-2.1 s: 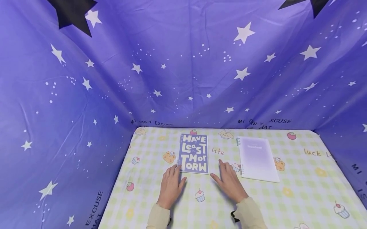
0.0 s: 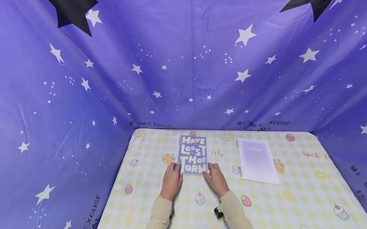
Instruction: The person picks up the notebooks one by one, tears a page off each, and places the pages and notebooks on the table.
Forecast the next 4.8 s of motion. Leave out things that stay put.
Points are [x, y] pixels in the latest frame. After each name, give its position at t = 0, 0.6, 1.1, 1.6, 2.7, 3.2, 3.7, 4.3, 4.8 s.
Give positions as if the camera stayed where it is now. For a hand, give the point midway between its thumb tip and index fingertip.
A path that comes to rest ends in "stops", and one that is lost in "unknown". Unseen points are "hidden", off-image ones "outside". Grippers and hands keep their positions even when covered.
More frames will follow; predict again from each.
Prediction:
left hand: [185, 171] [187, 169] [186, 169] [186, 169] [190, 168] [190, 168] [190, 166] [187, 162] [178, 156]
right hand: [210, 169] [211, 167] [211, 167] [210, 165] [209, 161] [205, 159] [197, 155] [188, 157] [179, 158]

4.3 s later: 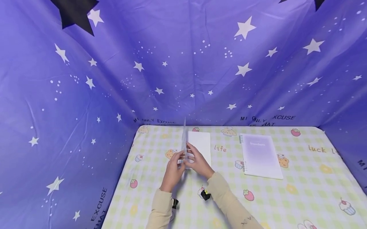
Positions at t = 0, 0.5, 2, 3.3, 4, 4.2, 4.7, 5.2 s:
purple spiral notebook with white lettering: [192, 148] [189, 147] [183, 150] stops
left hand: [189, 158] [180, 151] [164, 162] [186, 162] stops
right hand: [190, 152] [182, 154] [179, 176] [200, 151] [205, 143] [205, 141] [208, 139] [209, 136]

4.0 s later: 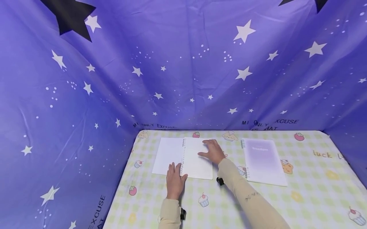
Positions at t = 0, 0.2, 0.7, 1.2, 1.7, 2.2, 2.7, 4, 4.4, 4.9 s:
white notebook page: [197, 158] [197, 158] [197, 158] [198, 157] [198, 157] [197, 159] [196, 158] [193, 160] [195, 162] [195, 165]
right hand: [206, 148] [206, 145] [209, 144] [210, 140] [208, 142] [202, 147] [197, 156] [193, 168] [196, 172] [196, 177]

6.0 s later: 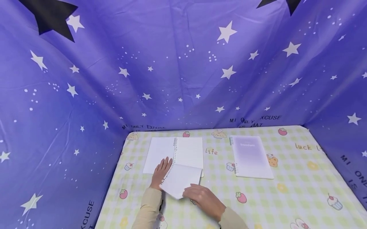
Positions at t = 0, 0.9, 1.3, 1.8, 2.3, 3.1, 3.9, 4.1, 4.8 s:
white notebook page: [182, 179] [181, 193] [180, 195] [175, 192] [183, 193] [186, 193] [187, 202] stops
right hand: [190, 198] [187, 212] [186, 208] [191, 188] [194, 176] [196, 172] [199, 176] [199, 178] [201, 179]

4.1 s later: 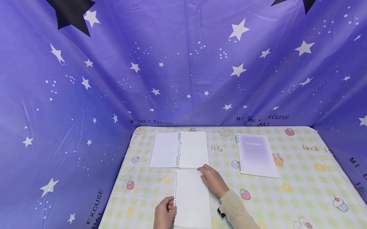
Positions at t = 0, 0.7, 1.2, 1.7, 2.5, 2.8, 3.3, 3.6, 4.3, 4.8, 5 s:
left hand: [179, 204] [180, 204] [174, 194] [166, 179] [160, 168] [160, 168] [159, 166] [157, 165] [155, 162] [156, 161] [156, 159]
right hand: [204, 174] [206, 175] [203, 173] [191, 171] [179, 166] [179, 166] [179, 164] [179, 165] [181, 163] [179, 163] [176, 162]

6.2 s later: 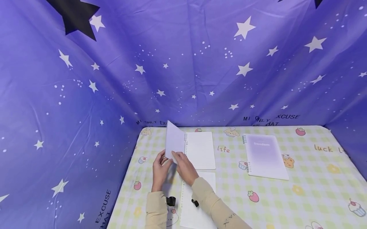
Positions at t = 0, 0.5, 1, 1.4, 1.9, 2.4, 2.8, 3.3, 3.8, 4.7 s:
purple spiral notebook with white lettering: [188, 148] [191, 148] [194, 149] [196, 148] [198, 147] [198, 148] [199, 148] [200, 149] stops
left hand: [174, 155] [180, 155] [186, 156] [190, 157] [195, 163] [198, 166] [200, 169] [200, 170] [201, 170] [225, 170]
right hand: [180, 159] [181, 154] [186, 155] [190, 153] [199, 153] [209, 156] [214, 159] [214, 164] [214, 165] [242, 161]

